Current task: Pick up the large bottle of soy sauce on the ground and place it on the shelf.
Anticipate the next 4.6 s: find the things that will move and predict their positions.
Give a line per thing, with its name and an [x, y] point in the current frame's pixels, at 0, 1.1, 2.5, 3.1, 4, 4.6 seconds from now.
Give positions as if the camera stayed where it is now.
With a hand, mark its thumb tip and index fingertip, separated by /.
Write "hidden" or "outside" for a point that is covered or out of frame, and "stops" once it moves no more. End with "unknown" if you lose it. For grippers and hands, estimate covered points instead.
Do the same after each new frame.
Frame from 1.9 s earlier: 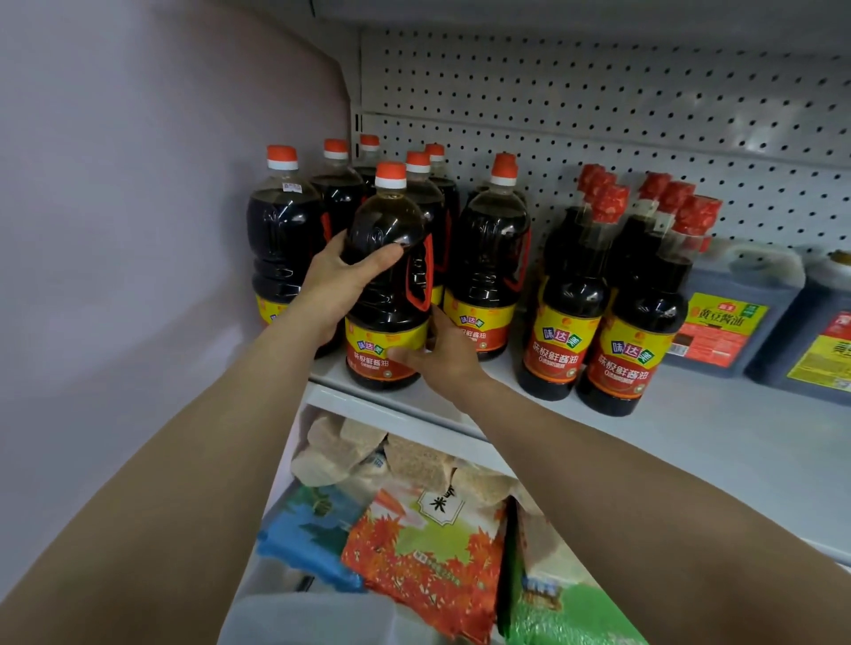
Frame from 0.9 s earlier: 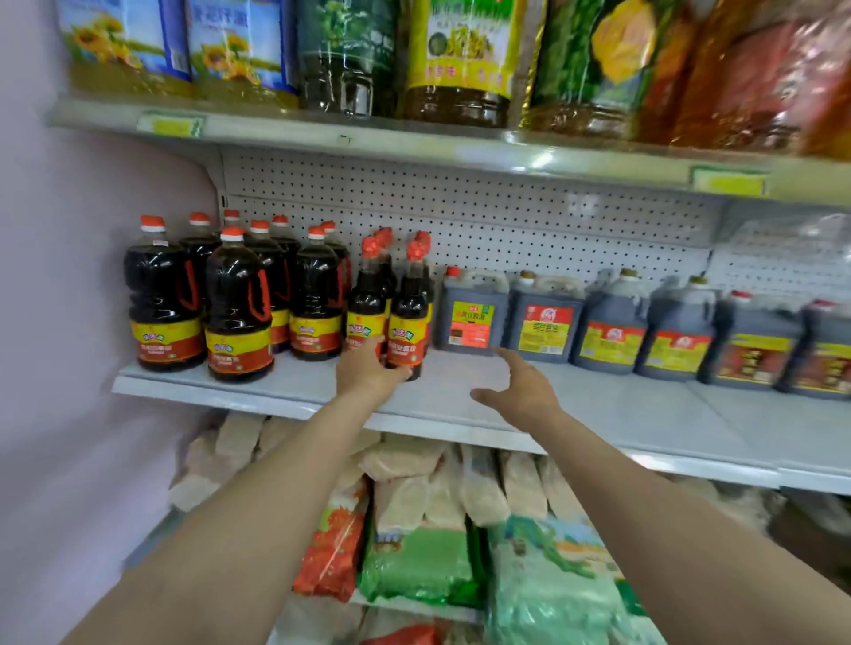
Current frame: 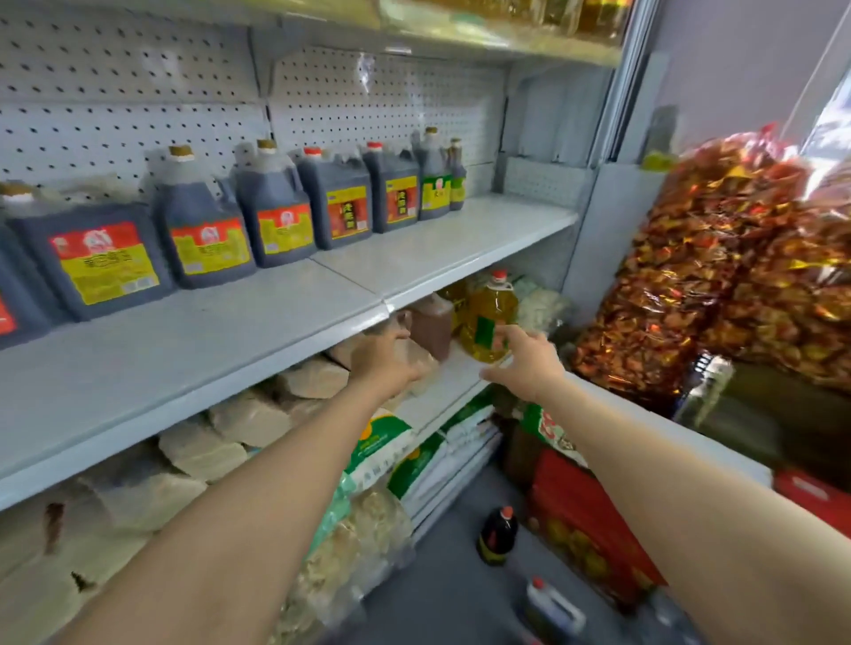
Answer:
large round soy sauce bottle with red cap: [497, 536] [497, 536] [504, 531] [497, 533] [502, 495] [514, 456]
left hand: [426, 372]/[410, 337] [505, 415]/[501, 394] [506, 522]/[515, 512] [508, 510]/[509, 509] [495, 469]/[497, 479] [526, 431]/[519, 417]
right hand: [480, 372]/[498, 333] [535, 431]/[557, 418] [495, 527]/[498, 540] [501, 522]/[497, 534] [507, 458]/[507, 475] [535, 405]/[527, 424]

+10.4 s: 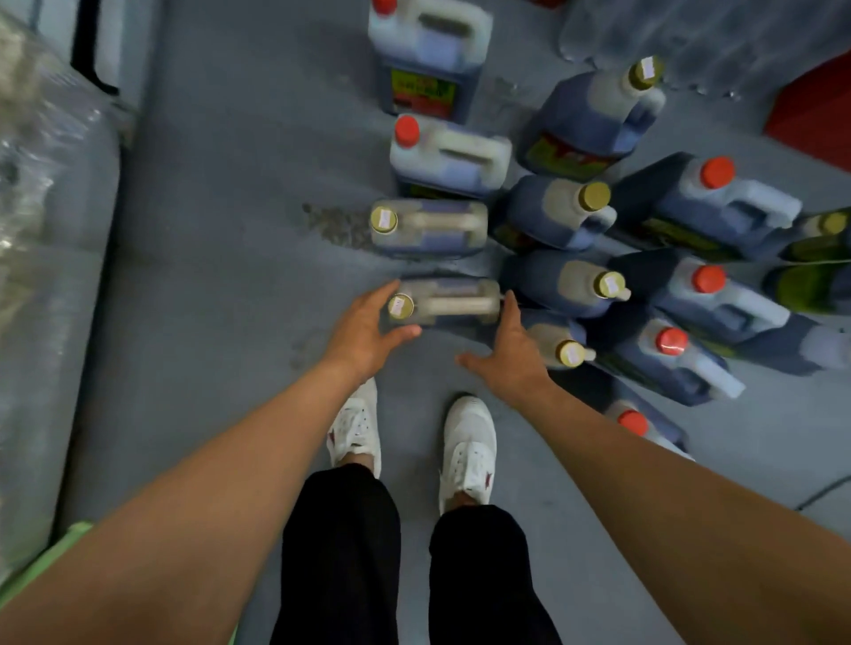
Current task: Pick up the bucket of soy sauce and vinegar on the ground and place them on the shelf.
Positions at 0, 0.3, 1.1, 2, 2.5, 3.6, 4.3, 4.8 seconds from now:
rectangular soy sauce jug with gold cap: [445, 302] [445, 303] [412, 332] [369, 355] outside hidden hidden hidden
left hand: [416, 332]/[395, 285] [416, 325]/[409, 279] [377, 329]/[385, 282] [326, 296]/[327, 293] unknown
right hand: [459, 355]/[512, 291] [453, 351]/[503, 291] [416, 374]/[453, 317] [387, 375]/[412, 340] unknown

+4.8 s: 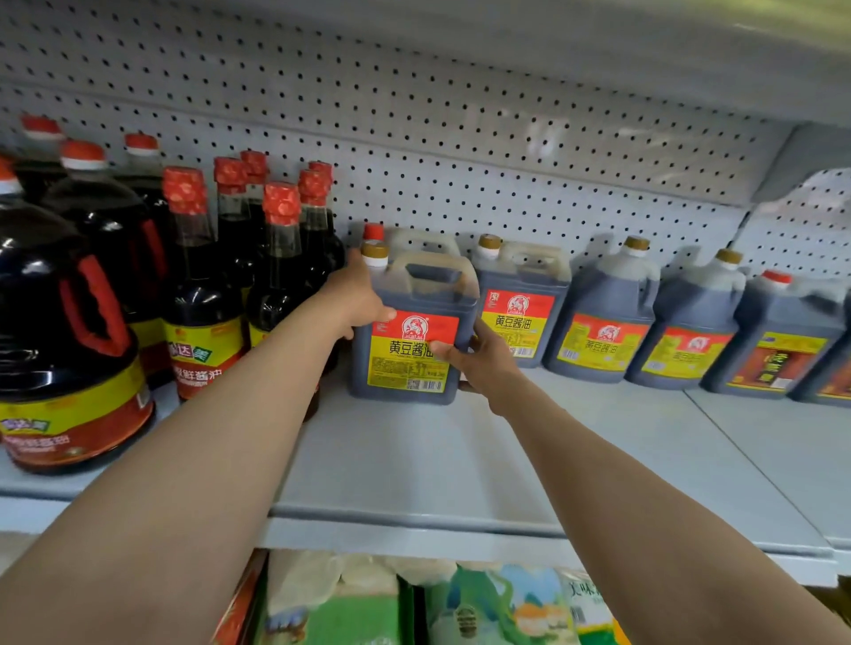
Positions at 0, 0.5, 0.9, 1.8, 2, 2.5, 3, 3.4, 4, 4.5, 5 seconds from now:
left hand: [392, 313]/[362, 260] [391, 311]/[361, 264] [446, 354]/[394, 297] outside outside outside outside outside outside outside outside
right hand: [429, 344]/[445, 322] [433, 347]/[463, 322] [556, 405]/[596, 358] outside unknown

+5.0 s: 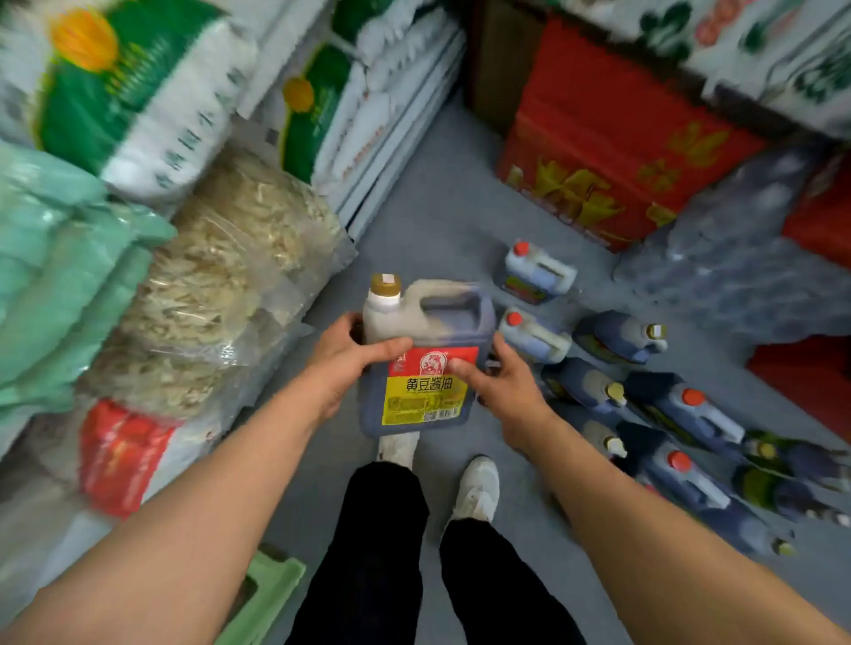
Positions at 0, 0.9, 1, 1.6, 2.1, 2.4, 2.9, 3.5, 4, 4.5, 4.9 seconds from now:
rectangular soy sauce jug with gold cap: [425, 359] hidden hidden hidden outside outside outside outside hidden hidden hidden

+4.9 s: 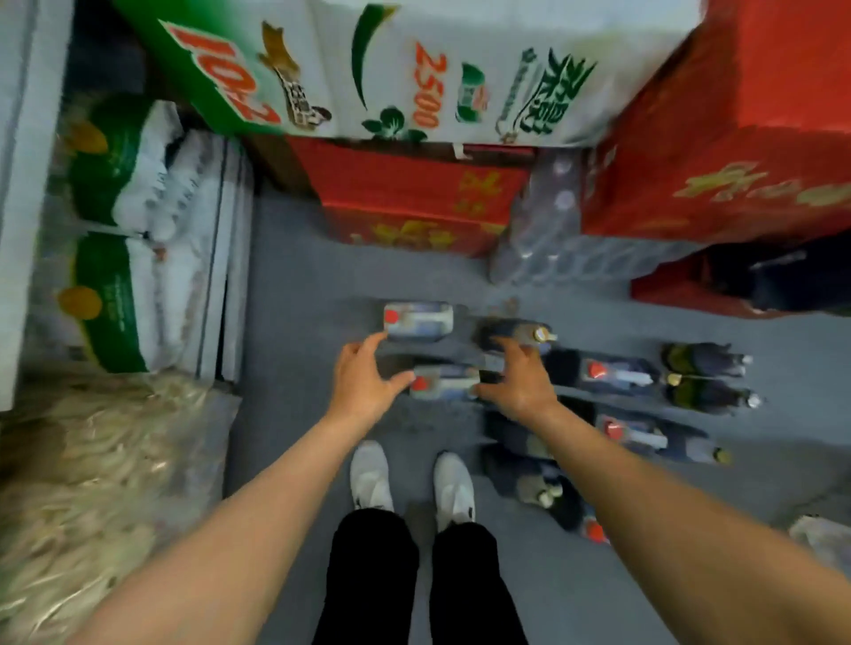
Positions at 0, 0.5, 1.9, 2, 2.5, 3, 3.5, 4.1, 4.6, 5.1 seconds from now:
rectangular soy sauce jug with red cap: [444, 383] [443, 383] [446, 387] [447, 386] [409, 407] [351, 444] hidden hidden hidden hidden
left hand: [413, 378]/[386, 342] [431, 416]/[410, 368] [423, 412]/[416, 363] [422, 410]/[417, 363] [397, 421]/[387, 390] [332, 440]/[311, 420] unknown
right hand: [471, 392]/[493, 345] [457, 409]/[479, 364] [449, 412]/[461, 394] [453, 413]/[463, 395] [412, 431]/[429, 415] [361, 459]/[382, 428] unknown

